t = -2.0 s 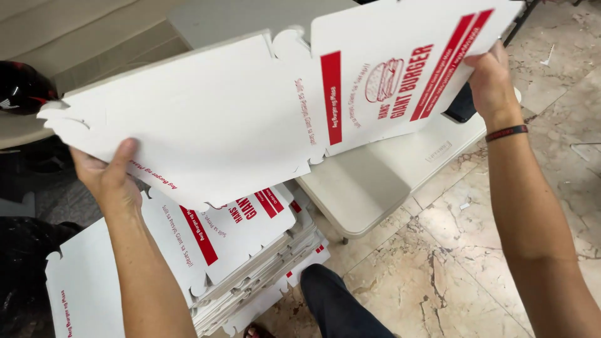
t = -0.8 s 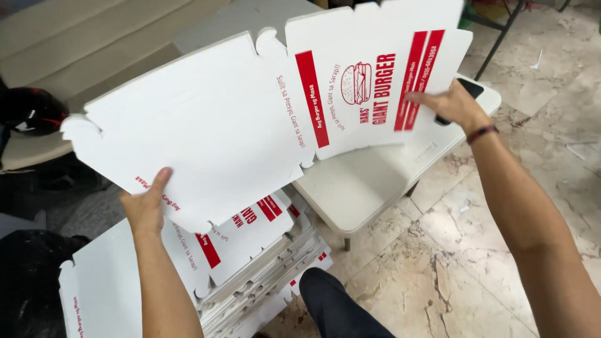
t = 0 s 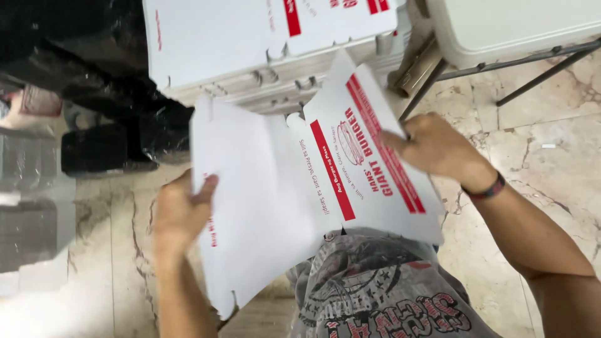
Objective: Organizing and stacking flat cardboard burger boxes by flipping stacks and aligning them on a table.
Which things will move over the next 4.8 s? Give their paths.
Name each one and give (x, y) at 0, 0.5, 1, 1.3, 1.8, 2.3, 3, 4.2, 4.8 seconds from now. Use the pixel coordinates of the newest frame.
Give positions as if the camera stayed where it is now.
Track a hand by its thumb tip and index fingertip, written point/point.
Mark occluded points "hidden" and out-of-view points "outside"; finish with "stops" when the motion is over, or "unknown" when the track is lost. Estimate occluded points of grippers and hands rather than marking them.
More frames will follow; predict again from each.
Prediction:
bundle of flat white and red burger boxes: (305, 183) (309, 192) (306, 188) (311, 195) (302, 198) (308, 201) (311, 199) (310, 189) (307, 189)
left hand: (212, 178)/(209, 174) (227, 210)/(239, 211) (218, 169)/(200, 173) (250, 73)/(282, 103) (210, 110)/(237, 148) (192, 132)/(229, 167) (195, 130)/(232, 167) (203, 129)/(233, 163) (207, 127)/(236, 161)
right hand: (377, 134)/(411, 163) (367, 98)/(374, 76) (312, 92)/(340, 85) (276, 109)/(305, 92) (272, 98)/(270, 54) (349, 184)/(330, 174) (349, 156)/(311, 124) (344, 159)/(321, 125) (345, 183)/(320, 137)

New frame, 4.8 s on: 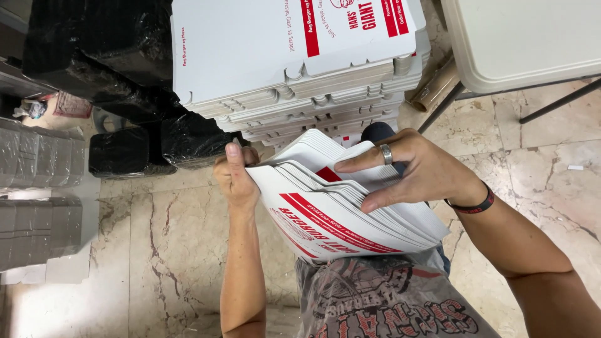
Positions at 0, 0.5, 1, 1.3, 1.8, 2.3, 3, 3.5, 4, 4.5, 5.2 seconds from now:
bundle of flat white and red burger boxes: (324, 214) (324, 213) (326, 216) (325, 214) (325, 217) (324, 215) (324, 196) (331, 189) stops
left hand: (230, 147)/(256, 179) (230, 151)/(253, 182) (231, 150)/(255, 181) (236, 149)/(259, 181) (236, 153)/(260, 184) (233, 154)/(257, 186) (329, 87)/(324, 118) (373, 130)/(364, 111) (378, 120)/(370, 102) (367, 128)/(357, 112) (367, 128)/(355, 122)
right hand: (363, 214)/(340, 168) (363, 205)/(340, 165) (362, 187)/(342, 155) (372, 186)/(346, 178) (363, 215)/(345, 177) (359, 186)/(343, 162) (387, 140)/(394, 130) (425, 135)/(433, 134) (425, 137)/(425, 138) (428, 146)/(422, 149) (426, 147)/(427, 148)

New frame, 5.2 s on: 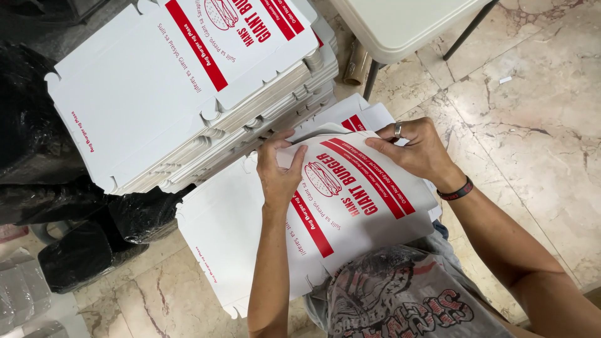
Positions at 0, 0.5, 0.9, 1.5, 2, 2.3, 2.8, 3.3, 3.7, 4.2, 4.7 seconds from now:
left hand: (306, 144)/(291, 145) (307, 149)/(293, 148) (307, 150)/(293, 150) (303, 154)/(295, 158) (303, 156)/(294, 160) (304, 157)/(294, 160) (305, 155)/(294, 156) (304, 148)/(293, 145) (302, 154)/(290, 157) (301, 171)/(292, 171) (300, 171)/(291, 171)
right hand: (369, 143)/(370, 143) (369, 141)/(372, 145) (370, 142)/(373, 145) (371, 143)/(375, 147) (371, 145)/(375, 149) (370, 147)/(374, 149) (371, 145)/(375, 148) (370, 142)/(375, 144) (368, 149)/(372, 152) (367, 174)/(368, 173) (367, 172)/(370, 172)

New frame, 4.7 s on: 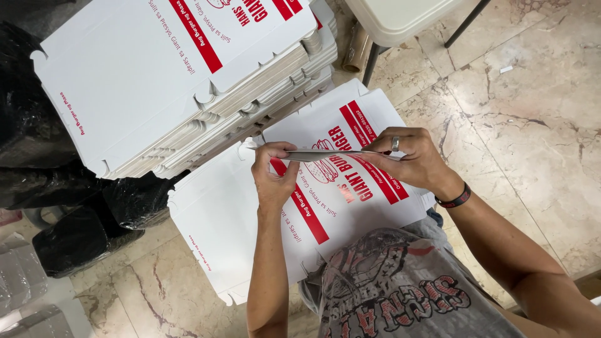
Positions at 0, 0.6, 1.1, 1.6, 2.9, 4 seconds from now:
bundle of flat white and red burger boxes: (295, 205) (291, 208) (286, 199) (286, 199) (298, 192) (260, 166)
left hand: (296, 156)/(287, 156) (304, 135)/(294, 133) (172, 228)/(149, 240) (184, 243)/(196, 234) (210, 237)/(217, 233) (153, 269)/(151, 256)
right hand: (363, 157)/(366, 158) (364, 144)/(375, 149) (359, 129)/(358, 126) (360, 132)/(383, 109) (363, 113)/(361, 111) (405, 103)/(408, 94)

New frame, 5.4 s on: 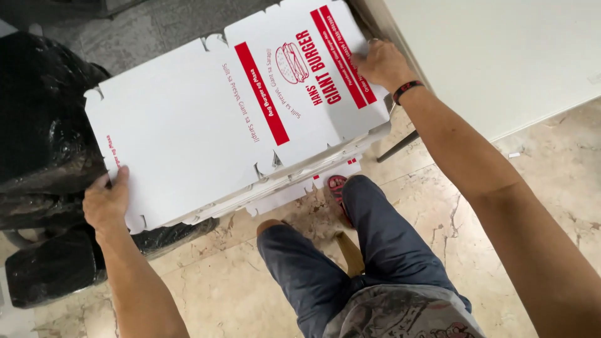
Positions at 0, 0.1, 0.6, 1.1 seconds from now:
left hand: (125, 167)/(111, 176) (130, 170)/(97, 179) (162, 228)/(113, 200) (167, 228)/(123, 205)
right hand: (355, 56)/(367, 62) (352, 61)/(375, 34) (395, 101)/(384, 94) (387, 96)/(384, 83)

